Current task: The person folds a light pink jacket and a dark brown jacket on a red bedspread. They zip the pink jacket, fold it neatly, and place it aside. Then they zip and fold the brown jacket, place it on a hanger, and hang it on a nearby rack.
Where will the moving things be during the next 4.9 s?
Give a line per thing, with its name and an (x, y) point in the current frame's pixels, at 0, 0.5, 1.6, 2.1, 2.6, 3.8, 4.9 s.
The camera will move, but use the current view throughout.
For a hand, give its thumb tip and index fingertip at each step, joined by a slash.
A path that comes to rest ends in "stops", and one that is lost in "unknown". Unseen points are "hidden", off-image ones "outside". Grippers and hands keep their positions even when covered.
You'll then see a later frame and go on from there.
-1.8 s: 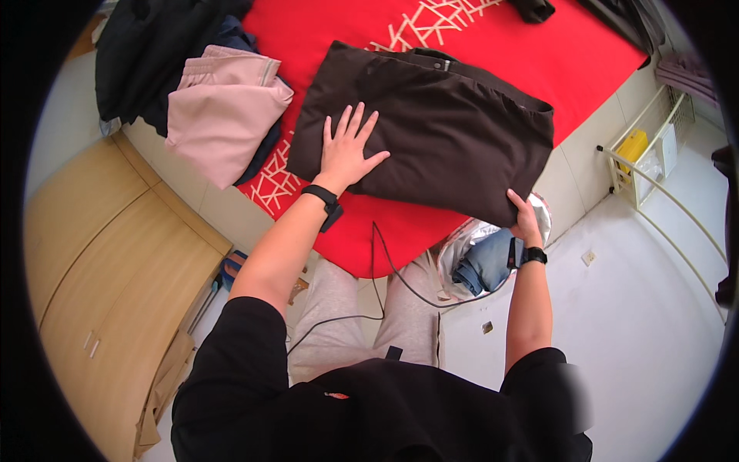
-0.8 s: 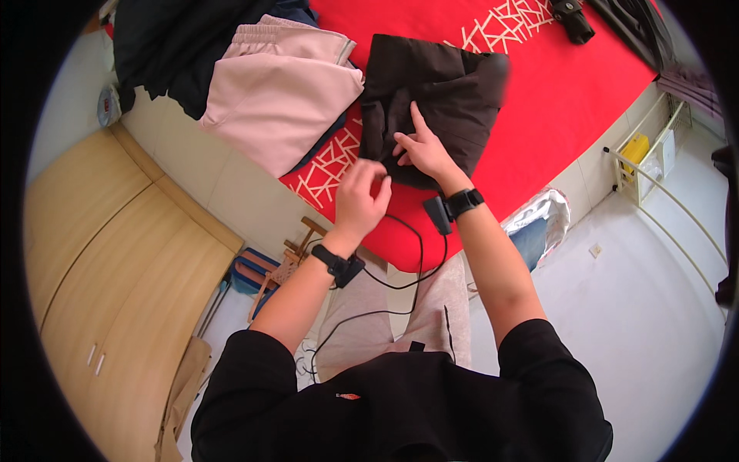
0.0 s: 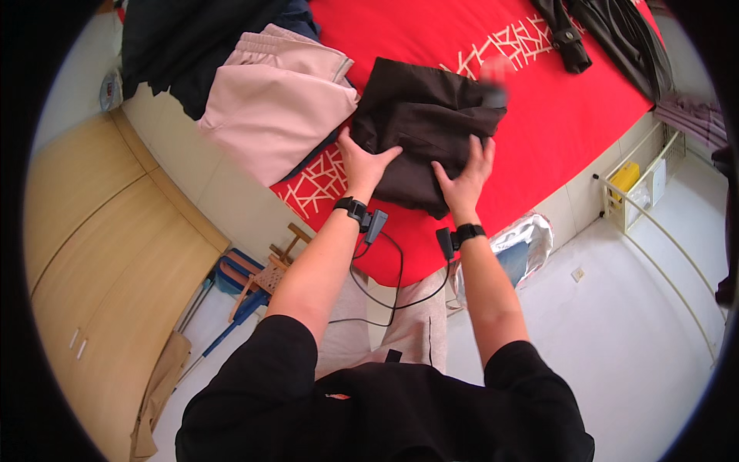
folded dark brown trousers: (425, 133) (378, 93) (249, 90) stops
long dark brown jacket: (612, 37) (612, 37) (612, 37) (612, 37) (619, 21) (521, 109) hidden
left hand: (395, 146)/(347, 125) (341, 173)/(301, 121) (296, 181)/(294, 190) (433, 175)/(401, 107) (434, 174)/(397, 109) (277, 239)/(277, 226) unknown
right hand: (438, 164)/(478, 138) (436, 142)/(481, 103) (522, 232)/(528, 233) (559, 101)/(580, 90) (504, 70)/(505, 65) (547, 99)/(551, 82) unknown

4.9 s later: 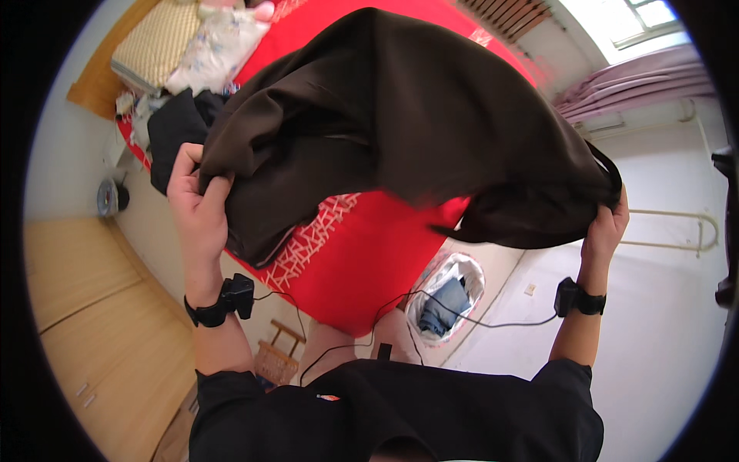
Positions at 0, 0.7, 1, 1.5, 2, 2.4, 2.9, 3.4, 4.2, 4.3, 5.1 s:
long dark brown jacket: (410, 121) (495, 303) (460, 358) (421, 256) (410, 172) (399, 162) (395, 172) (391, 175) (388, 184) (385, 185) (378, 197)
right hand: (599, 195)/(602, 171) (673, 315)/(686, 286) (676, 337)/(689, 306) (620, 241)/(612, 235) (521, 122)/(515, 107) (448, 173)/(461, 160) (422, 220)/(428, 206) (465, 202)/(464, 201) (434, 239)/(445, 228) (433, 242)/(444, 232) (425, 257)/(429, 251)

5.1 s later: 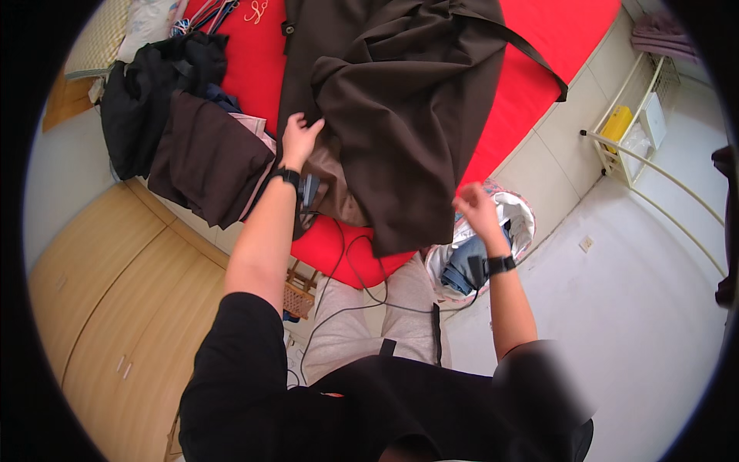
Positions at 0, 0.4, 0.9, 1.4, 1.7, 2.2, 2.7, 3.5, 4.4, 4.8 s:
long dark brown jacket: (393, 110) (395, 113) (383, 105) (402, 95) (401, 90) (437, 69) (433, 71) (416, 72) (425, 58) outside
left hand: (321, 122)/(300, 114) (293, 207)/(280, 197) (248, 219)/(257, 216) (382, 252)/(373, 253) (372, 250)/(363, 251) (386, 267)/(384, 266) (387, 176)/(366, 164) (394, 199)/(392, 188) (343, 228)/(333, 212) (223, 151)/(197, 137)
right hand: (452, 205)/(460, 195) (425, 226)/(429, 212) (437, 216)/(453, 205) (377, 31)/(400, 12) (415, 38)/(425, 35) (551, 59)/(560, 58) (447, 139)/(470, 137) (412, 207)/(414, 199) (414, 186)/(424, 171) (324, 20)/(321, 26)

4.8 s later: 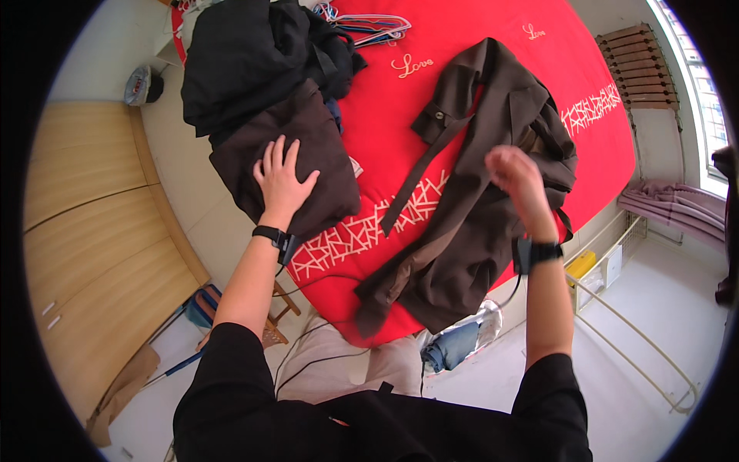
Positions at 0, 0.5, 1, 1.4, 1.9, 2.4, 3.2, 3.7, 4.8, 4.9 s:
long dark brown jacket: (485, 179) (485, 179) (485, 179) (485, 179) (485, 179) (485, 179) (485, 179) (490, 202) (480, 232) (492, 248)
black plastic hanger: hidden hidden hidden hidden (391, 70) (381, 101) (468, 234) (562, 278) (520, 287) (525, 288)
bunch of colored wire hangers: (369, 28) (369, 28) (369, 28) (379, 31) (382, 49) (387, 71) (370, 59) stops
right hand: (501, 157)/(491, 154) (420, 49)/(417, 47) (419, 45)/(414, 39) (412, 49)/(407, 47) (406, 77)/(412, 71) (398, 112)/(409, 115) (489, 312)/(486, 310) (537, 339)/(535, 331) (526, 347)/(524, 343) (530, 349)/(529, 343)

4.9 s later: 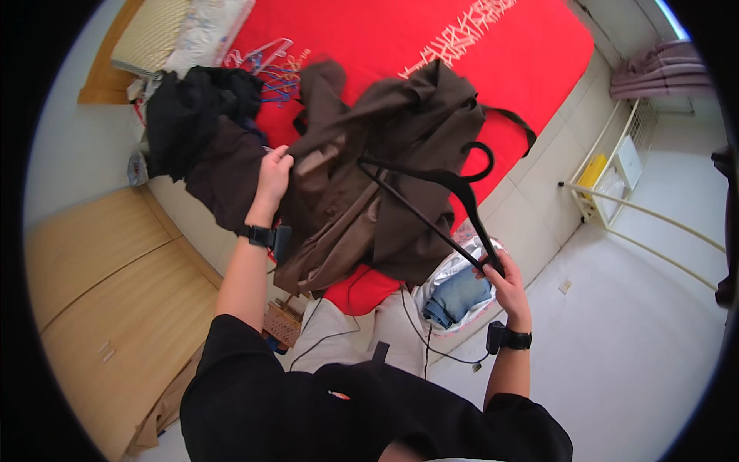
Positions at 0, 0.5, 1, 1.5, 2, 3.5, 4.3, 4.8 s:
long dark brown jacket: (375, 167) (339, 299) (284, 349) (309, 359) (284, 368) (231, 322) (213, 334) (262, 341)
black plastic hanger: (445, 196) (359, 289) (305, 432) outside hidden hidden hidden hidden
left hand: (293, 156)/(301, 151) (271, 349)/(281, 332) outside unknown
right hand: (485, 266)/(481, 259) (416, 344)/(423, 333) (347, 441)/(363, 432) outside outside unknown

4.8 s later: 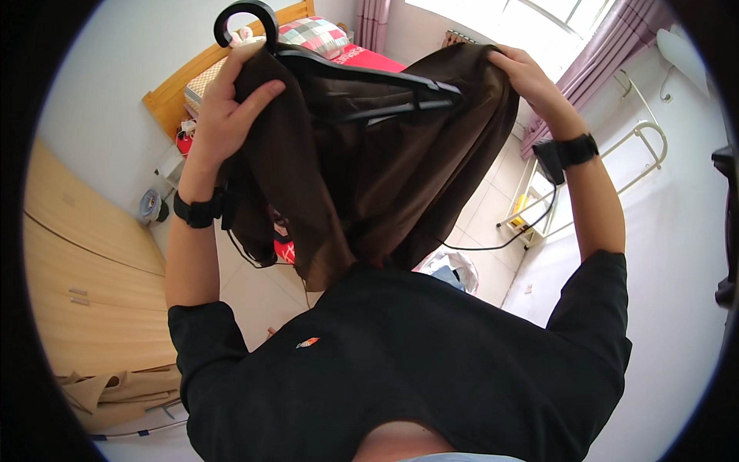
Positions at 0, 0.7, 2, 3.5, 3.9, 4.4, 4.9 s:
long dark brown jacket: (364, 167) (418, 157) (368, 165) (383, 132) (407, 138) (555, 258) (598, 334)
black plastic hanger: (318, 79) (383, 78) (414, 59) (450, 34) (513, 30) (672, 192) (705, 304)
left hand: (278, 84)/(268, 47) (367, 84)/(356, 49) (323, 73)/(324, 62) (365, 4)/(358, 5) (410, 66)/(382, 69) (588, 103)/(584, 85) (669, 222)/(669, 203)
right hand: (487, 54)/(478, 57) (487, 55)/(487, 55) (495, 98)/(520, 70) (535, 94)/(530, 55) (577, 103)/(585, 71) (671, 247)/(699, 225) (678, 343)/(684, 332)

